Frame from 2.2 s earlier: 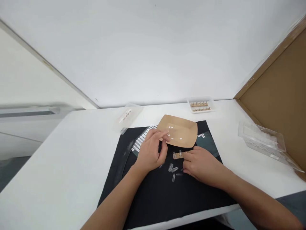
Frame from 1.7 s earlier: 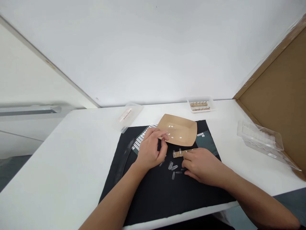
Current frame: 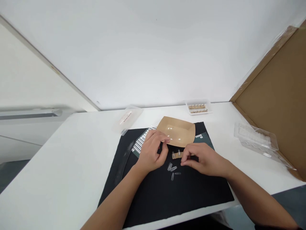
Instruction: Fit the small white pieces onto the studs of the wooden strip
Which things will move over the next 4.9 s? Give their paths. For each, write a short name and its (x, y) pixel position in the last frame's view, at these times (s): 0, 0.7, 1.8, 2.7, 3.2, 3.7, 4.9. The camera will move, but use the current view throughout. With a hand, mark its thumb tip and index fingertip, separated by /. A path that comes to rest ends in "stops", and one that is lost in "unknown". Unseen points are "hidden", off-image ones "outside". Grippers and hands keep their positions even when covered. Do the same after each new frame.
black nail file: (123, 163) (123, 163) (123, 163) hidden hidden (124, 154) (166, 146)
clear artificial nail tip: (182, 164) (184, 151) (180, 149) (187, 138) (187, 137) (187, 137) (186, 135)
left hand: (165, 142)/(170, 142) (179, 152)/(184, 152) (178, 150)/(181, 149) unknown
right hand: (182, 163)/(184, 163) (183, 160)/(189, 145) (181, 151)/(183, 151) (189, 139)/(190, 142) (189, 138)/(190, 141) (189, 138)/(190, 141) (189, 137)/(188, 139)

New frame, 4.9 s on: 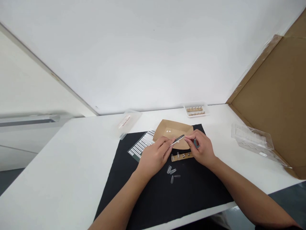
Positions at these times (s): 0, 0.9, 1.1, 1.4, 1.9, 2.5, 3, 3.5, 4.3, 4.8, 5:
right hand: (187, 139)/(186, 141) (187, 138)/(187, 140) (186, 138)/(186, 141) (185, 135)/(186, 139) (185, 134)/(186, 138) (185, 135)/(185, 138) (184, 134)/(185, 138) (184, 133)/(185, 138) (183, 135)/(185, 139) stops

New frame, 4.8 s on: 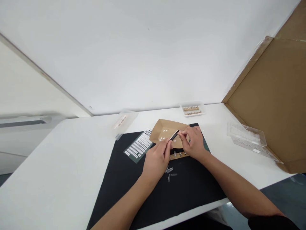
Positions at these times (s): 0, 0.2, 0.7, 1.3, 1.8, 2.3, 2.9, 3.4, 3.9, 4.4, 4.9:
clear artificial nail tip: (179, 132) (177, 134) (178, 131) (177, 131) (177, 130) (173, 135) (174, 133) (173, 136) (172, 137) (172, 137) (181, 130)
left hand: (171, 143)/(172, 144) (170, 142)/(171, 144) (170, 142)/(171, 145) (169, 142)/(171, 144) (169, 141)/(171, 145) (169, 141)/(171, 146) (168, 140)/(170, 145) (168, 140)/(171, 147) (168, 140)/(170, 146) (167, 140)/(169, 146) (169, 141)/(171, 137)
right hand: (179, 133)/(182, 138) (178, 134)/(181, 139) (179, 132)/(181, 137) (178, 132)/(181, 137) (178, 131)/(180, 136) (175, 133)/(178, 138) (175, 132)/(178, 137) (174, 134)/(178, 139) (174, 134)/(177, 139) (173, 135)/(176, 140) (182, 130)/(183, 133)

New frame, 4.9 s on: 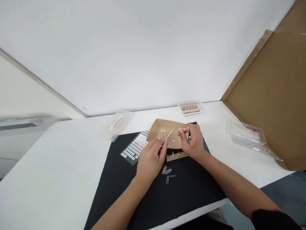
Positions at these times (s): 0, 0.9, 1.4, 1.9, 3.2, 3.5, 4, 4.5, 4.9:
black nail file: (162, 144) (163, 145) (133, 167) (129, 171) (115, 184) stops
clear artificial nail tip: (178, 130) (177, 134) (175, 144) (179, 152) (177, 152) (176, 153) (173, 150) (166, 139) (174, 149)
left hand: (167, 142)/(168, 137) (166, 142)/(167, 136) (145, 162)/(141, 170) (146, 165)/(147, 161) (179, 153)/(177, 159) (180, 155)/(177, 162) (171, 150)/(171, 155) (161, 144)/(166, 140) (170, 151)/(174, 150)
right hand: (180, 130)/(181, 133) (179, 135)/(181, 138) (178, 146)/(180, 149) (182, 155)/(184, 158) (175, 161)/(176, 150) (176, 162)/(174, 154) (177, 160)/(176, 154) (180, 161)/(179, 153) (180, 160)/(178, 152)

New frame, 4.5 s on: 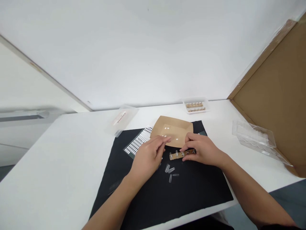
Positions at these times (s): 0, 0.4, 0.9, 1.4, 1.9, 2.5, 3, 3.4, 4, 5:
clear artificial nail tip: (170, 137) (179, 148) (181, 152) stops
clear artificial nail tip: (175, 174) (175, 174) (175, 174) (175, 174) (175, 174) (175, 174) (175, 174) (172, 174) (175, 155) (176, 152)
left hand: (165, 142)/(171, 138) (175, 150)/(178, 149) (180, 157)/(182, 157) (180, 157)/(183, 156) (182, 157)/(182, 157) (176, 155)/(181, 154) (164, 144)/(169, 140) (164, 143)/(169, 141) (163, 151)/(166, 151) (175, 150)/(175, 152)
right hand: (184, 160)/(182, 152) (184, 159)/(182, 151) (183, 156)/(181, 151) (184, 157)/(182, 151) (184, 151)/(182, 147) (188, 154)/(184, 156) (176, 183)/(177, 175) (175, 172)/(176, 173) (180, 157)/(176, 156) (175, 156)/(177, 151)

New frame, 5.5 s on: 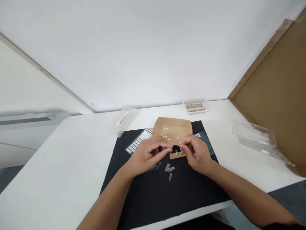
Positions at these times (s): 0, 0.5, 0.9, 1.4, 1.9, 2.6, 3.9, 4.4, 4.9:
black nail file: (152, 169) (143, 170) (143, 166) (148, 134) (159, 137) (165, 142) (166, 140) stops
clear artificial nail tip: (179, 145) (185, 139) (187, 135) (186, 132) (183, 133) (181, 131) stops
left hand: (170, 149)/(172, 149) (146, 170)/(149, 164) (147, 165)/(148, 164) (157, 132)/(159, 131) (166, 136)/(172, 127) (171, 137)/(173, 135) stops
right hand: (182, 145)/(181, 147) (186, 141)/(186, 142) (188, 136)/(188, 137) (187, 131)/(188, 135) (185, 132)/(184, 135) (183, 132)/(181, 133) (179, 131)/(180, 136) stops

